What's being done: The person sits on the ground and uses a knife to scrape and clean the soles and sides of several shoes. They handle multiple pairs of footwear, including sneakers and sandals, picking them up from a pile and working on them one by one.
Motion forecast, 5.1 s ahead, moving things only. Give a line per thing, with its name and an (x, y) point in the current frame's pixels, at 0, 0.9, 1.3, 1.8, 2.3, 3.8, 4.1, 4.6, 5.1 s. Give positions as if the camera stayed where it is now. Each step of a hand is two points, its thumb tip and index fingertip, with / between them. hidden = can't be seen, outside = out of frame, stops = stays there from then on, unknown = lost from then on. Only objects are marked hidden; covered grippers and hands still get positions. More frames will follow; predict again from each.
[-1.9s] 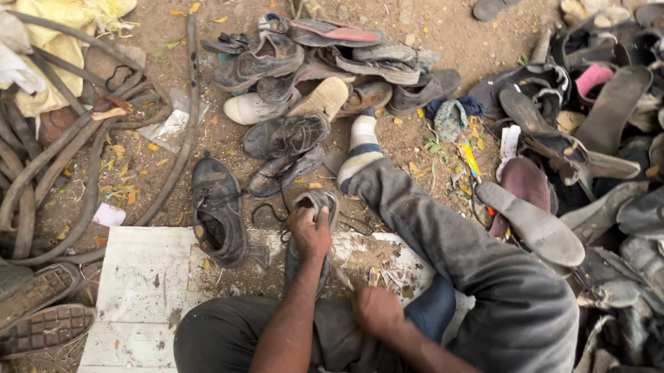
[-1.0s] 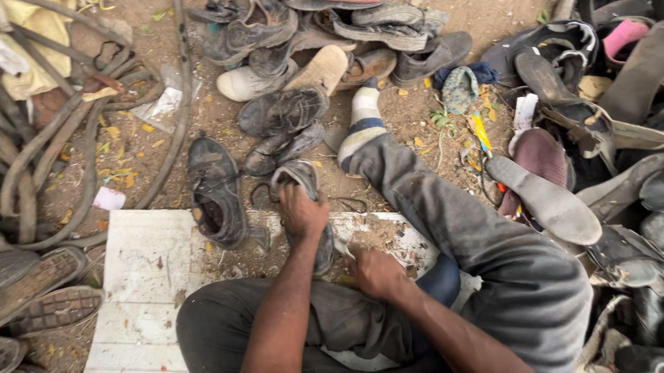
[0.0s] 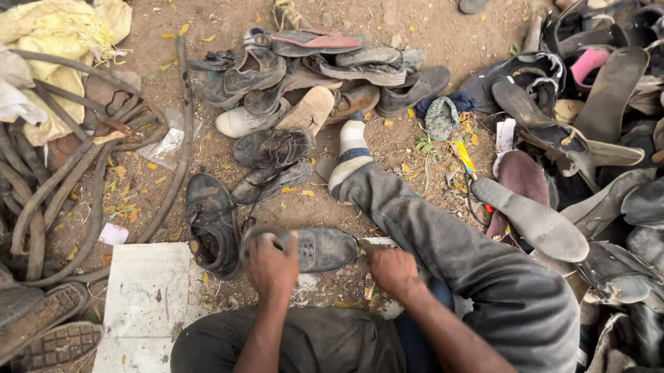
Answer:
knife: (362, 245) (367, 265) (352, 233) (351, 238) (345, 275) (365, 268) (359, 273) (341, 277) (349, 265)
dusty dark lace-up shoe: (301, 251) (298, 257) (314, 261) (318, 251) (311, 248) (296, 252) (291, 257) outside hidden
black lace-up shoe: (213, 225) (213, 225) (213, 225) (213, 225) (213, 225) (213, 225) (213, 225) (213, 225) (202, 233)
left hand: (301, 233)/(287, 230) (336, 226)/(333, 220) (331, 213)/(324, 212) (326, 205)/(325, 203) (299, 197)/(298, 201) (277, 266)/(288, 261) (292, 296)/(249, 242) (116, 275)/(63, 282) (226, 267)/(210, 268)
right hand: (373, 258)/(372, 257) (375, 276)/(382, 264) (363, 244)/(367, 237) (356, 261)/(365, 260) (345, 303)/(357, 295) (375, 295)/(378, 291) (368, 296)/(373, 291) (354, 299)/(356, 284) (360, 292)/(363, 280)

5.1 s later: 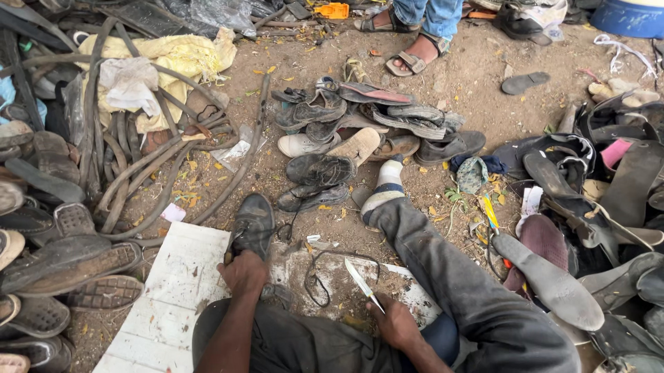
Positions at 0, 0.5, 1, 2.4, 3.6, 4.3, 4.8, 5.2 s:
knife: (363, 284) (394, 280) (368, 304) (345, 283) (333, 318) (595, 157) (408, 282) (375, 289)
black lace-up shoe: (250, 233) (319, 254) (337, 243) (334, 241) (336, 244) (343, 247) (345, 231) (352, 230)
left hand: (262, 263)/(249, 261) (302, 285)/(301, 278) (318, 265)/(321, 258) (328, 267)/(324, 265) (330, 267)/(326, 262) (327, 283)/(329, 276) (344, 274)/(346, 270) (367, 263)/(360, 261)
right hand: (369, 308)/(373, 302) (395, 301)/(400, 298) (372, 324)/(378, 313) (356, 307)/(357, 279) (331, 327)/(337, 324) (601, 240)/(595, 248) (426, 301)/(418, 300) (380, 302)/(382, 304)

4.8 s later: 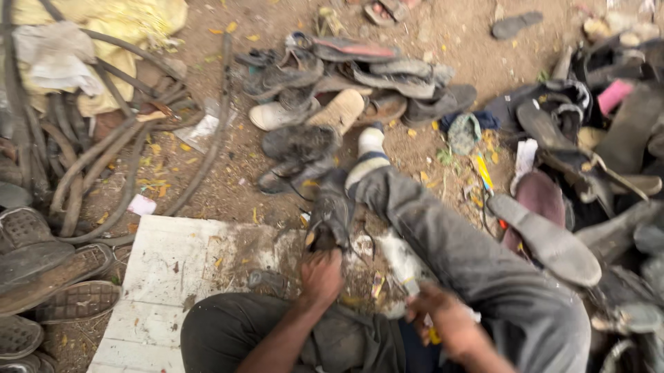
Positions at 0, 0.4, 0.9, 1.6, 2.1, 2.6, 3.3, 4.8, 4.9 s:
knife: (405, 271) (369, 278) (365, 296) (372, 284) (382, 298) (380, 281) (377, 256) (356, 273) (354, 261)
black lace-up shoe: (330, 216) (339, 215) (342, 225) (352, 223) (352, 220) (351, 227) (320, 242) (331, 248) (333, 247)
left hand: (334, 265)/(336, 260) (358, 253)/(350, 251) (359, 256)/(351, 259) (364, 242)/(362, 240) (373, 270)/(374, 248) (371, 256)/(370, 255) (366, 231)/(355, 234) (344, 246)/(337, 240) (345, 249)/(338, 242)
right hand: (426, 292)/(417, 289) (375, 292)/(377, 292) (365, 302)/(368, 300) (365, 300)/(370, 288) (386, 300)/(394, 305) (650, 162)/(654, 151) (380, 266)/(386, 263) (356, 279)/(358, 275) (355, 278)/(357, 274)

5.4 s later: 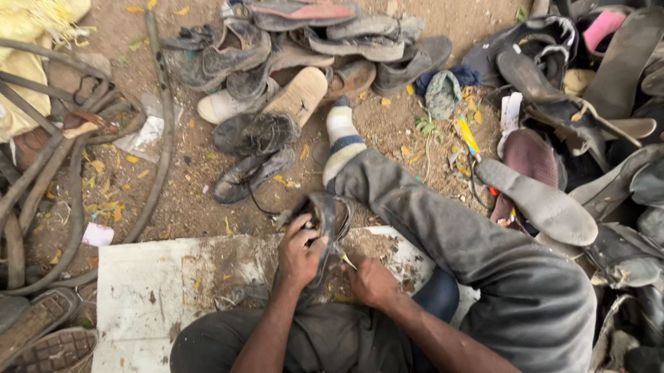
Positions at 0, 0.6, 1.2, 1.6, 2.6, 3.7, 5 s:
knife: (348, 261) (331, 265) (332, 281) (344, 299) (339, 306) (354, 289) (353, 250)
black lace-up shoe: (314, 247) (299, 249) (294, 248) (291, 241) (297, 244) (296, 234) (272, 271)
left hand: (324, 242)/(315, 237) (319, 243)/(306, 233) (310, 231)/(299, 232) (305, 222)/(293, 224) (295, 211)/(289, 216) (340, 245)/(333, 236) (331, 242)/(325, 234)
right hand: (343, 268)/(348, 264) (337, 276)/(342, 264) (335, 288)/(345, 287) (351, 309)/(358, 305) (339, 319)/(345, 317) (360, 307)/(369, 312) (354, 265)/(356, 255)

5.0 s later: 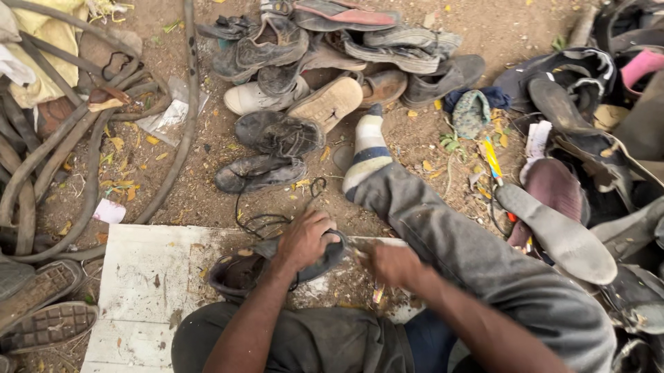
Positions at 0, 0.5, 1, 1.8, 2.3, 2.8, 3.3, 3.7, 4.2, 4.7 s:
knife: (360, 250) (351, 254) (346, 255) (338, 270) (333, 267) (342, 268) (332, 274) (323, 310) (353, 273) (361, 277)
black lace-up shoe: (278, 263) (276, 259) (283, 250) (274, 247) (280, 241) (297, 236) (296, 237) (302, 230) (297, 244) (301, 240)
dark insole: hidden hidden hidden hidden hidden hidden hidden hidden (297, 234) (301, 220)
left hand: (339, 240)/(334, 231) (325, 217)/(318, 214) (312, 199)/(302, 200) (309, 195)/(301, 196) (301, 190)/(297, 192) (288, 180)/(282, 186) (288, 182)/(284, 188) (278, 186)/(278, 192) (175, 205)/(170, 211) (345, 237)/(308, 199)
right hand: (360, 265)/(363, 255) (365, 270)/(370, 263) (357, 272)/(367, 268) (338, 272)/(346, 260) (331, 280)/(340, 275) (343, 272)/(353, 275) (338, 285)/(347, 280) (330, 326)/(335, 315) (360, 291)/(366, 283) (367, 296)/(372, 286)

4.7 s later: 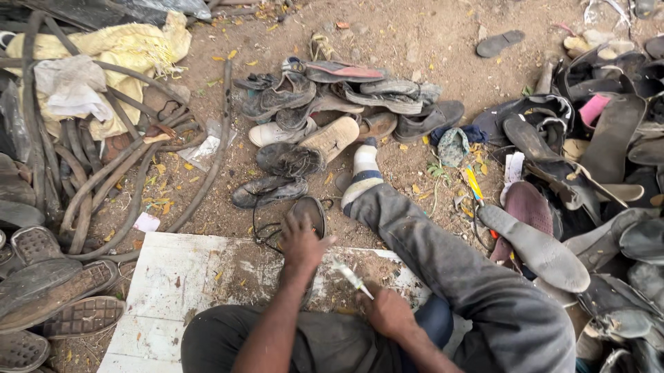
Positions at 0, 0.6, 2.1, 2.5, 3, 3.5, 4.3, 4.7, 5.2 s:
knife: (355, 281) (343, 249) (334, 242) (347, 241) (310, 203) (311, 196) (301, 203) (293, 214) (297, 232)
dark insole: (305, 230) (301, 227) (291, 215) hidden hidden hidden hidden hidden hidden
left hand: (341, 243)/(312, 210) (313, 236)/(285, 220) (297, 245)/(281, 231) (383, 199)/(384, 187) (290, 209)/(289, 208) (302, 212)/(302, 207) (296, 210)/(297, 208) (286, 206)/(286, 205) (278, 208)/(278, 207)
right hand: (359, 296)/(365, 290) (351, 266)/(356, 265) (343, 257)/(346, 247) (365, 271)/(366, 265) (321, 218)/(320, 208) (319, 213)/(321, 199) (314, 234)/(316, 216) (305, 236)/(304, 221) (304, 252)/(304, 236)

